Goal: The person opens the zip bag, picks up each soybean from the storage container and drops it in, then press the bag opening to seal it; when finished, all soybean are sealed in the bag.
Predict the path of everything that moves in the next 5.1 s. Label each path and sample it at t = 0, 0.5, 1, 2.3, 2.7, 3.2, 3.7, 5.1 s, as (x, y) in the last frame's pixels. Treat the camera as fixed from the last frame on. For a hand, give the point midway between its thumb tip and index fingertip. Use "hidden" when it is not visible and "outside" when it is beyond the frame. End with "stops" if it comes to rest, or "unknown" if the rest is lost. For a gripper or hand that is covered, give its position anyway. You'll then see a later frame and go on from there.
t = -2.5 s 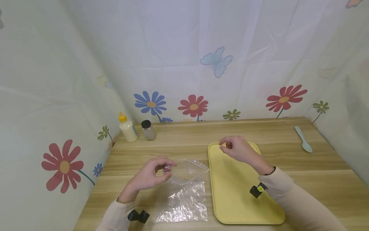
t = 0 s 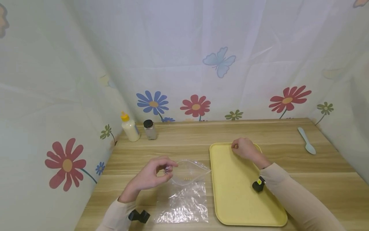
small yellow soybean: (233, 147) (231, 147) (229, 147) (222, 148) (218, 147) (214, 148) (208, 151) hidden
right hand: (228, 148) (226, 148) (223, 147) (217, 147) (213, 147) (210, 149) (204, 152) (196, 162)

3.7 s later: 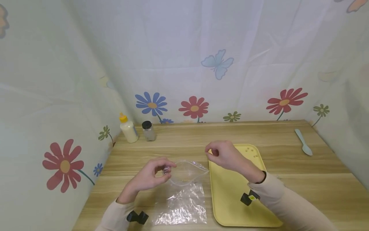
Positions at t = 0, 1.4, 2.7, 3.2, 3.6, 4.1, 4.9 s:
right hand: (202, 153) (194, 163) (217, 145) (225, 143) (231, 144) (237, 146) (241, 148)

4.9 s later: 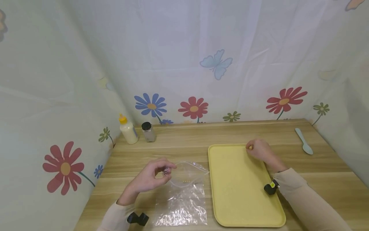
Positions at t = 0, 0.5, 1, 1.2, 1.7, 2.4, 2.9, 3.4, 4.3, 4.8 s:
small yellow soybean: (247, 149) (247, 149) (247, 149) (248, 149) (246, 149) (239, 148) (232, 147) (226, 148) (211, 153) (205, 157)
right hand: (241, 148) (241, 149) (242, 150) (242, 150) (241, 149) (233, 147) (227, 147) (221, 148) (207, 154) (201, 158)

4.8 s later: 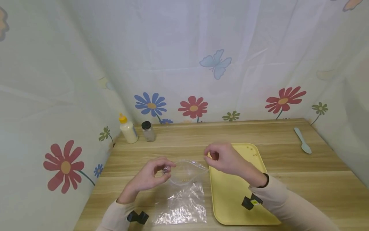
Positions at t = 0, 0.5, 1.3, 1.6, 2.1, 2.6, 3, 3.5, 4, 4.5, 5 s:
right hand: (201, 157) (193, 161) (199, 159) (204, 156) (216, 151) (227, 148) (233, 149) (239, 150) (245, 152) (249, 154) (249, 153)

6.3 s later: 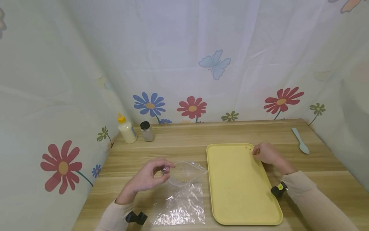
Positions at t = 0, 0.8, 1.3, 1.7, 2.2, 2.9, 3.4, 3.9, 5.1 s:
small yellow soybean: (253, 154) (254, 155) (254, 155) (254, 155) (250, 152) (242, 151) (236, 151) (229, 151) (204, 157)
right hand: (248, 155) (249, 155) (249, 156) (249, 155) (245, 151) (237, 151) (231, 151) (224, 151) (200, 157)

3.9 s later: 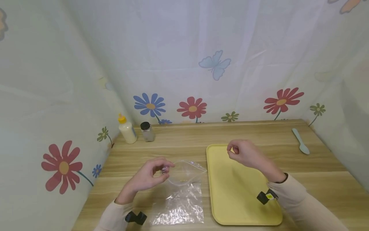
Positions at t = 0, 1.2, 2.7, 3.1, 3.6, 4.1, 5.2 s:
small yellow soybean: (228, 151) (204, 157) hidden hidden hidden hidden hidden
right hand: (224, 151) (200, 157) (202, 157) (211, 154) (221, 153) (229, 151) (243, 149)

